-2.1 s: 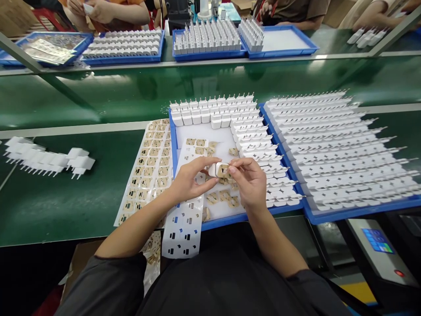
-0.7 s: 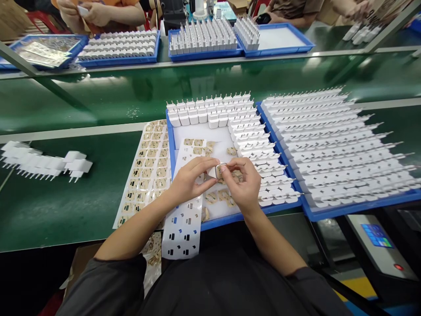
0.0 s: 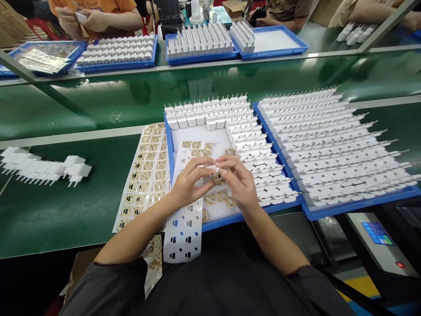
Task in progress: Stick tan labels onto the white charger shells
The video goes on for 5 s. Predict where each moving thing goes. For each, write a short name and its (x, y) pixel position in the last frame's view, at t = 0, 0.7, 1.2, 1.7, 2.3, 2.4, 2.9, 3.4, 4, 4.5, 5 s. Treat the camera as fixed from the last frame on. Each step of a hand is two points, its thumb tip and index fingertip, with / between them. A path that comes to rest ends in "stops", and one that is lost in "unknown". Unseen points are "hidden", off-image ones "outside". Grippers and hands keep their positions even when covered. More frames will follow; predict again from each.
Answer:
white charger shell: (214, 173) (213, 171) (211, 165) (129, 131) (85, 165) (92, 169) stops
tan label: (218, 176) (216, 174) (225, 172) (214, 180) hidden hidden hidden hidden hidden hidden hidden
long white label backing strip: (185, 210) (185, 210) (185, 210) (185, 210) (185, 210) (185, 210) (185, 205) (188, 212) (201, 211) (199, 214) (211, 207)
left hand: (216, 181)/(218, 173) (214, 181)/(213, 169) (211, 177)/(207, 159) (127, 136)/(120, 124) (123, 153)/(119, 152) (151, 148)/(150, 147) (187, 150)/(183, 144) (194, 155)/(191, 148) (190, 151)/(191, 163) (185, 148)/(185, 158) (190, 128)/(190, 121)
right hand: (222, 171)/(217, 167) (222, 173)/(217, 161) (228, 174)/(227, 172) (209, 178)/(202, 174) (205, 185)/(200, 186) (205, 185)/(200, 186) (206, 184)/(201, 185) (206, 158)/(201, 150) (197, 156)/(194, 159) (190, 180)/(188, 181) (214, 183)/(211, 185)

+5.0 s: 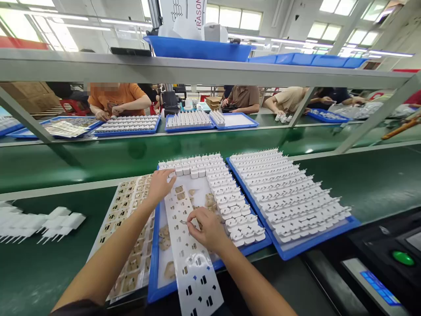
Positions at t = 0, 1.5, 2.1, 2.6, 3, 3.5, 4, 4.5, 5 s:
white charger shell: (171, 176) (190, 208) (189, 214) (189, 214) (189, 214) (189, 215) (188, 211) (190, 215) (189, 215)
left hand: (176, 176)/(177, 171) (190, 218)/(192, 202) (191, 222)/(193, 206) (192, 222)/(193, 206) (191, 222)/(194, 207) (192, 222)/(194, 207) (190, 222)/(187, 207) (192, 224)/(191, 215) (192, 225)/(191, 216)
right hand: (192, 222)/(189, 224) (191, 222)/(193, 222) (199, 207)/(201, 207) (199, 207)/(200, 207) (198, 209)/(199, 208) (196, 211)/(198, 208) (191, 216)/(192, 204) (193, 213)/(193, 211) (193, 212)/(193, 212)

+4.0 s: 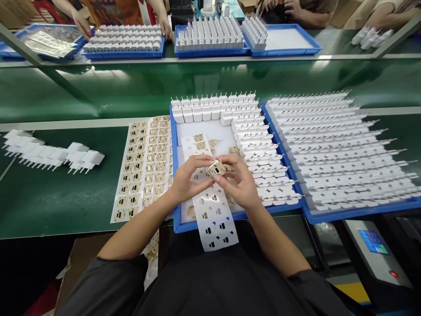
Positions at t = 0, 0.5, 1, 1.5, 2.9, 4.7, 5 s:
white charger shell: (214, 169) (217, 174) (216, 173) (214, 172) (104, 166) (90, 157) (88, 157)
left hand: (216, 179)/(214, 164) (218, 182)/(220, 174) (217, 183)/(220, 176) (216, 181)/(216, 167) (104, 167)/(98, 160) (90, 164)/(72, 149) (73, 162)/(59, 149)
right hand: (219, 175)/(221, 161) (222, 173)/(222, 169) (222, 171)/(221, 170) (223, 179)/(222, 179) (214, 179)/(207, 177) (187, 181)/(182, 172) (79, 165)/(83, 160)

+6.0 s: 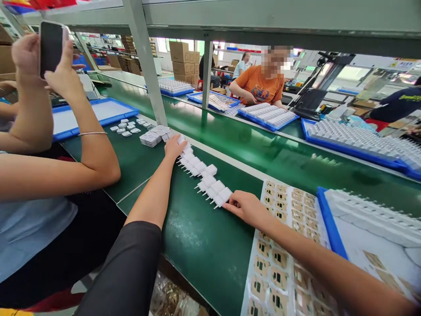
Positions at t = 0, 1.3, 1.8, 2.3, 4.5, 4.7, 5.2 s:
white charger shell: (223, 197) (241, 176) (241, 176) (241, 176) hidden hidden hidden
row of white chargers: (199, 169) (217, 163) stops
left hand: (185, 141)/(180, 135) (217, 125)/(215, 123) (255, 138)/(255, 135) (281, 202)/(276, 192) unknown
right hand: (223, 205)/(232, 210) (347, 134)/(315, 130) (376, 147)/(344, 138) outside/(373, 147) (371, 158)/(326, 150) outside/(360, 154) (322, 193)/(319, 195)

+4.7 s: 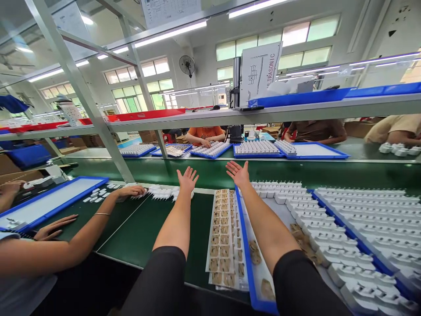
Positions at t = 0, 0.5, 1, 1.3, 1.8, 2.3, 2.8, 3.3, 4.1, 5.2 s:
left hand: (185, 167)/(194, 167) (204, 197)/(204, 198) (208, 201)/(209, 198) (210, 201)/(211, 198) (209, 202)/(211, 198) (208, 202)/(210, 199) (208, 201)/(209, 198) (209, 203)/(210, 199) (194, 168)/(197, 167) (190, 171)/(189, 171)
right hand: (246, 160)/(230, 161) (223, 185)/(226, 187) (218, 199)/(220, 197) (224, 198)/(220, 195) (226, 199)/(219, 192) (227, 200)/(219, 194) (229, 201)/(220, 195) (228, 200)/(220, 196) (224, 195)/(221, 193) (221, 174)/(225, 170)

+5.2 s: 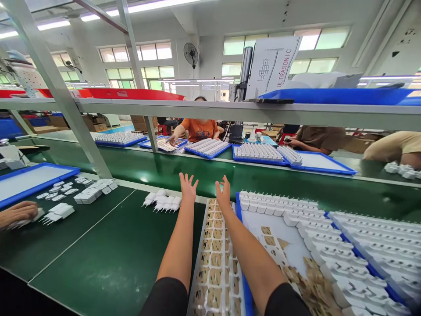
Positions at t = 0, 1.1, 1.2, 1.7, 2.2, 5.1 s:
left hand: (180, 173)/(179, 171) (125, 184)/(141, 185) (124, 187)/(141, 188) (218, 185)/(219, 188) (201, 269)/(191, 256) (226, 278)/(220, 250)
right hand: (219, 181)/(224, 175) (206, 198)/(208, 195) (206, 198)/(208, 195) (243, 208)/(236, 196) unknown

